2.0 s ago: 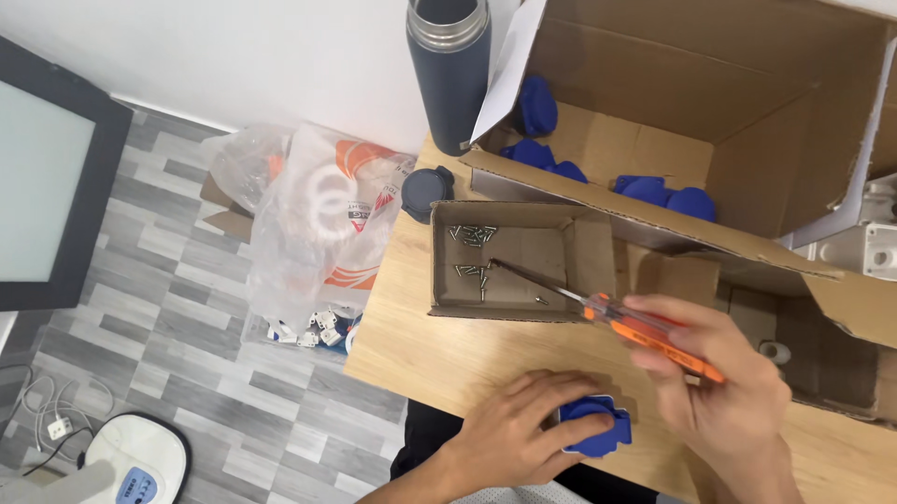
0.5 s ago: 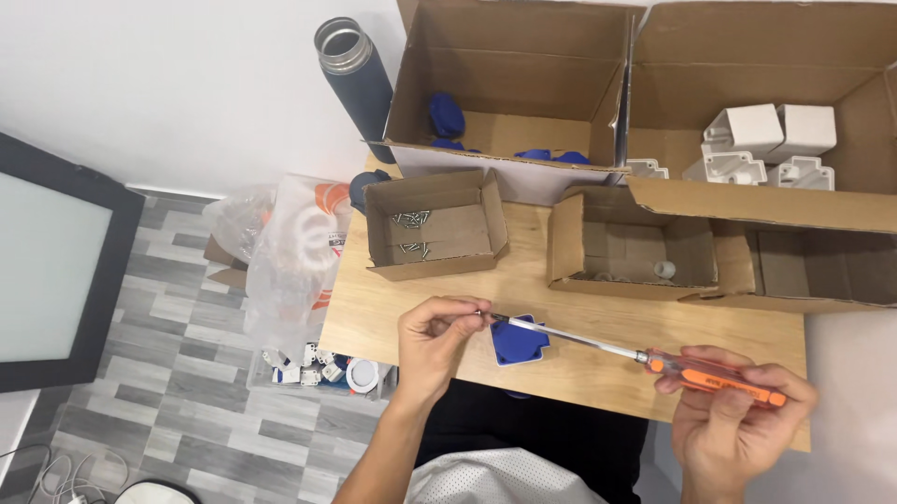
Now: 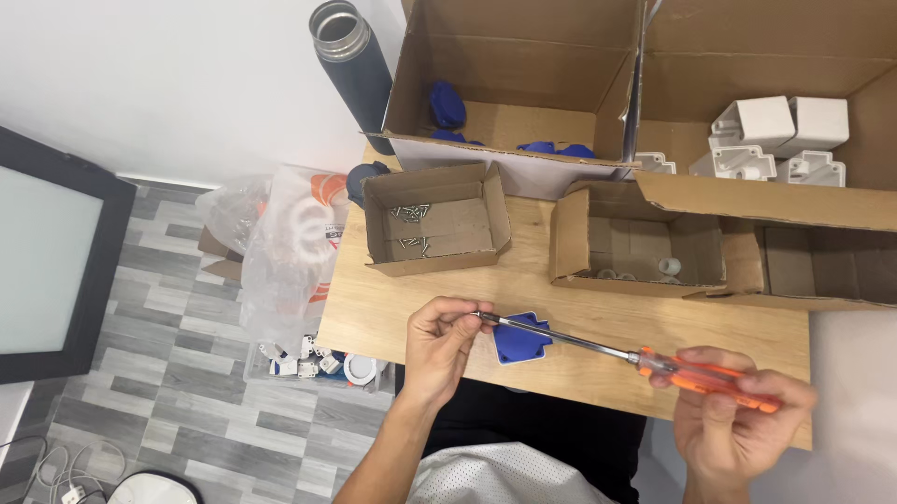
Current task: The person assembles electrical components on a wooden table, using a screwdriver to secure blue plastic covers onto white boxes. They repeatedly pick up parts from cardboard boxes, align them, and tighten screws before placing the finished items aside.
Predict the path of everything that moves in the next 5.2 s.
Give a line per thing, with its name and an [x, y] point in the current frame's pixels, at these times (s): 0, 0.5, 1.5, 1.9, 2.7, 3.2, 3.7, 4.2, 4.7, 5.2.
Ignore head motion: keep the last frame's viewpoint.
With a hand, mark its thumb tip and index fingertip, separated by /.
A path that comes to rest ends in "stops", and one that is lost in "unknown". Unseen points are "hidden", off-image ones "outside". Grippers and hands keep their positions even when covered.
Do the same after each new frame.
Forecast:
orange-handled screwdriver: [645, 361] [646, 359] [604, 302] [595, 308] [621, 290] [599, 300] [604, 301] [579, 308] [587, 326] [625, 333]
small metal screw: [476, 314] [474, 325] [561, 310] hidden hidden hidden hidden hidden hidden hidden
left hand: [479, 320]/[474, 307] [484, 332]/[488, 325] [560, 372]/[559, 312] [560, 371]/[558, 315] [562, 370]/[560, 316] [561, 369]/[556, 323] [559, 368]/[561, 315] [556, 369]/[555, 319] stops
right hand: [718, 392]/[745, 385] [714, 386]/[782, 359] [616, 321]/[656, 263] [593, 317]/[601, 280] [654, 307]/[559, 311] [557, 281]/[601, 270] [609, 315]/[564, 302] [567, 314]/[555, 276] [567, 330]/[558, 304] [541, 340]/[550, 312]

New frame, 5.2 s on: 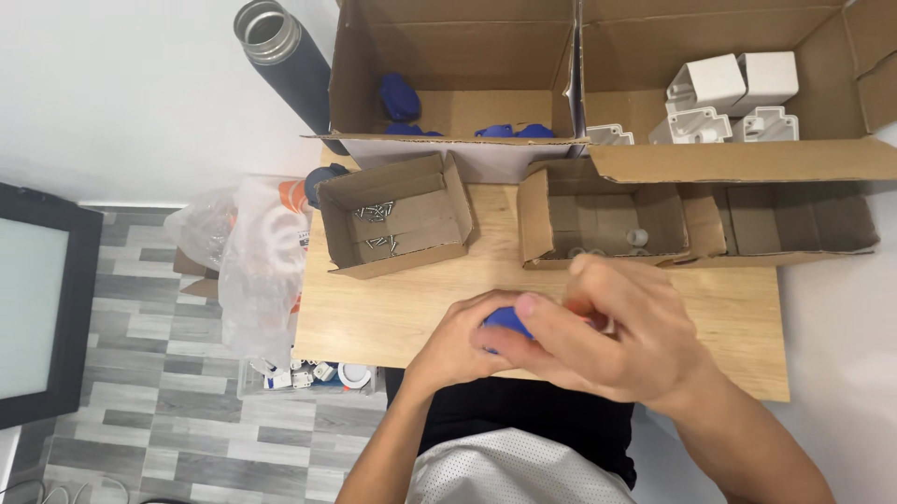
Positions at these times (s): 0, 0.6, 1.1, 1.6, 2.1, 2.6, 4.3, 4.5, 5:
orange-handled screwdriver: [586, 319] [536, 321] [543, 309] [549, 315] [542, 312] [553, 323] [691, 367] [762, 392] [544, 277]
white socket box with blue cover: [506, 328] [506, 331] [504, 332] [508, 331] [503, 333] [510, 332] [529, 336] [529, 335] [522, 311]
left hand: [530, 352]/[530, 308] [535, 354]/[530, 300] [535, 356]/[533, 304] [535, 357]/[530, 303] [533, 354]/[530, 310] [536, 358]/[532, 303] [556, 344]/[535, 300] [547, 355]/[533, 296] [515, 320]/[522, 284]
right hand: [504, 335]/[508, 307] [517, 308]/[503, 293] [525, 309]/[524, 269] [538, 321]/[515, 289] [499, 288]/[535, 276] [570, 321]/[514, 294] [778, 341]/[729, 357] [803, 268]/[758, 279] [617, 303]/[586, 268]

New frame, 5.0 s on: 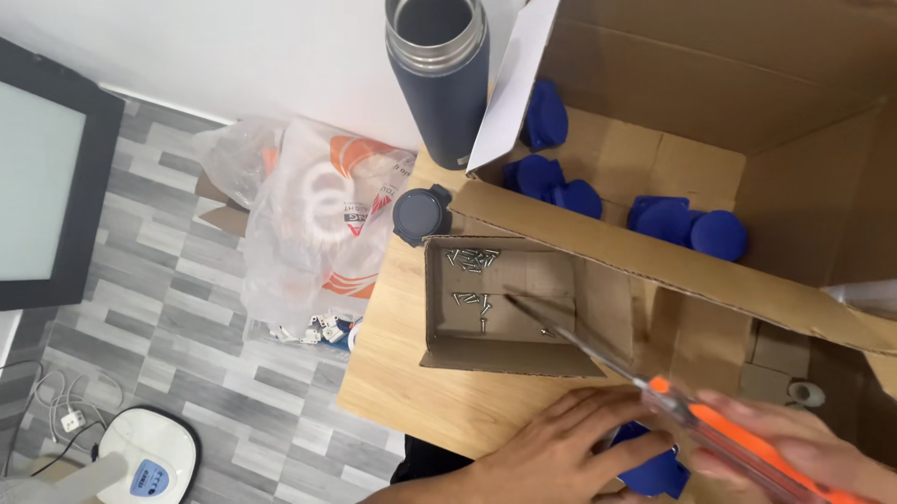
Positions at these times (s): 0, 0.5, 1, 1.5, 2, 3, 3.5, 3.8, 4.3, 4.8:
orange-handled screwdriver: [664, 395] [629, 378] [819, 495] outside outside outside outside outside outside outside
white socket box with blue cover: [646, 459] [640, 454] [641, 464] [641, 464] [641, 464] [638, 478] [635, 465] [639, 467] [645, 486] [638, 475]
small metal screw: [486, 302] [486, 302] [578, 338] [582, 433] [584, 444] outside outside outside hidden hidden
left hand: [648, 488]/[664, 435] [639, 476]/[652, 429] outside/[557, 471] outside/[617, 491] [606, 498]/[619, 494] outside/[694, 466] outside/[675, 444] outside/[673, 449] outside/[699, 487] outside/[686, 468]
right hand: [766, 479]/[733, 415] [721, 464]/[734, 408] outside outside outside outside outside outside outside outside

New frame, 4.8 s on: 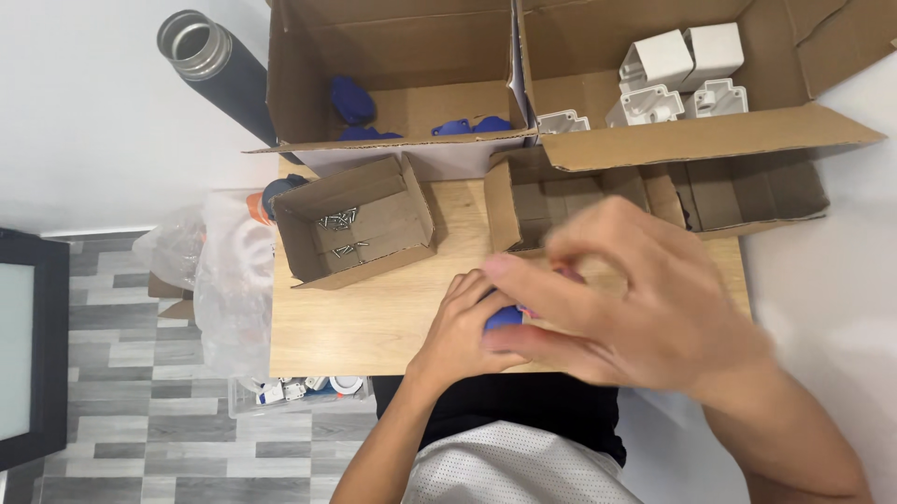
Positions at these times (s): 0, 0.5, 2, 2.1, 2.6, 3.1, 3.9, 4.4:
orange-handled screwdriver: [561, 280] [549, 317] [552, 334] [568, 336] [565, 318] [557, 331] [558, 334] [549, 317]
right hand: [508, 332]/[492, 264] [507, 309]/[504, 278] [593, 332]/[532, 308] [581, 327]/[548, 304] [497, 316]/[524, 292] [542, 328]/[522, 294] [577, 327]/[526, 307] [493, 295]/[520, 277]

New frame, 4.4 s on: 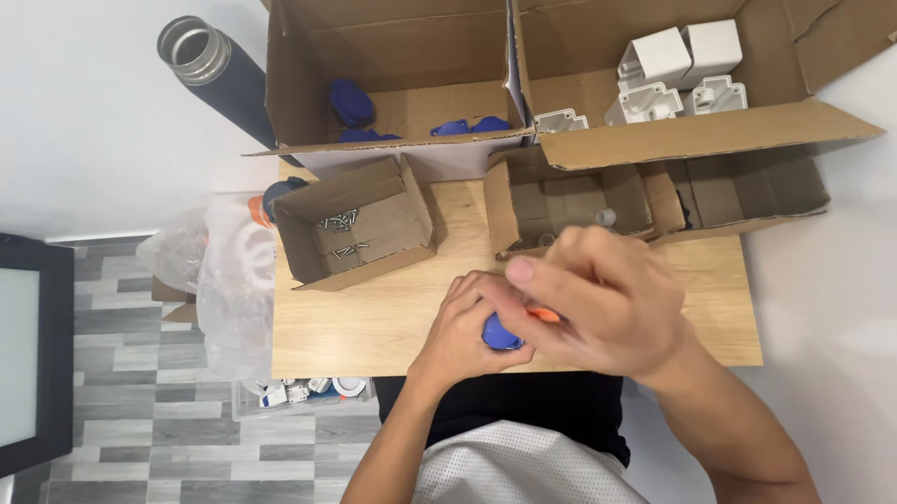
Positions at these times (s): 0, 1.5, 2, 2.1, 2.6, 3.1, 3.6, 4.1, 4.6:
orange-handled screwdriver: [544, 314] [566, 294] [573, 264] [575, 259] [580, 239] [444, 238] [636, 287] [625, 310] [636, 310]
white socket box with blue cover: [503, 330] [514, 331] [533, 325] [529, 328] [521, 317] [499, 309] stops
small metal screw: hidden hidden hidden hidden [363, 242] [340, 237] [466, 273] [463, 297] [468, 300]
left hand: [532, 341]/[522, 301] [540, 364]/[537, 309] [538, 362]/[526, 311] [523, 341]/[515, 298] [481, 301]/[484, 266] [461, 315]/[444, 270] [417, 316]/[407, 272] [466, 290]/[473, 274] [482, 295]/[478, 278]
right hand: [489, 293]/[514, 274] [623, 299]/[601, 244] unknown

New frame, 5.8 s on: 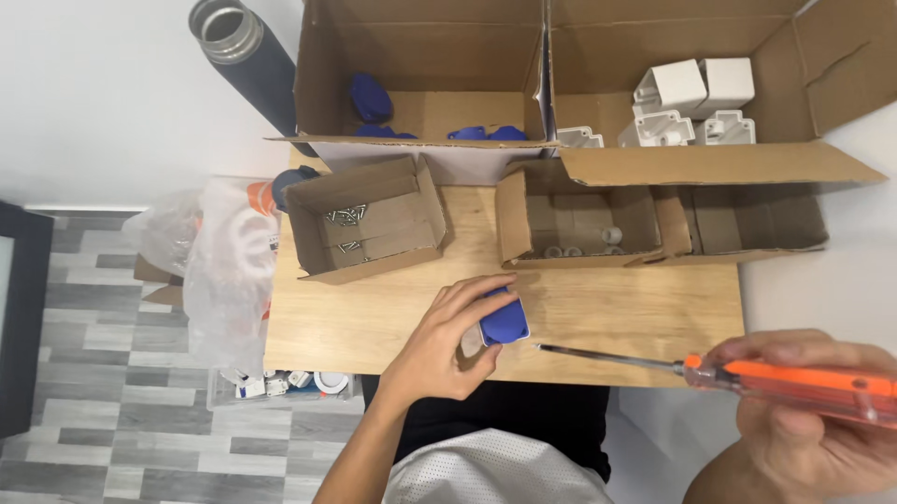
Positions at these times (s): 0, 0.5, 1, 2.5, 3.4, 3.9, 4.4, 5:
orange-handled screwdriver: [694, 370] [645, 331] [596, 314] [588, 334] [589, 324] [575, 322] stops
white socket box with blue cover: [499, 321] [505, 337] stops
small metal screw: [537, 346] [541, 325] [534, 321] hidden hidden hidden hidden hidden
left hand: [504, 343]/[514, 295] [538, 378]/[524, 312] [540, 377]/[530, 318] stops
right hand: [772, 380]/[783, 339] [668, 340]/[789, 291] [645, 339]/[654, 276] [529, 302]/[559, 280] [548, 298]/[568, 292] [622, 341]/[566, 307] [522, 305]/[546, 283] [606, 335]/[553, 297]

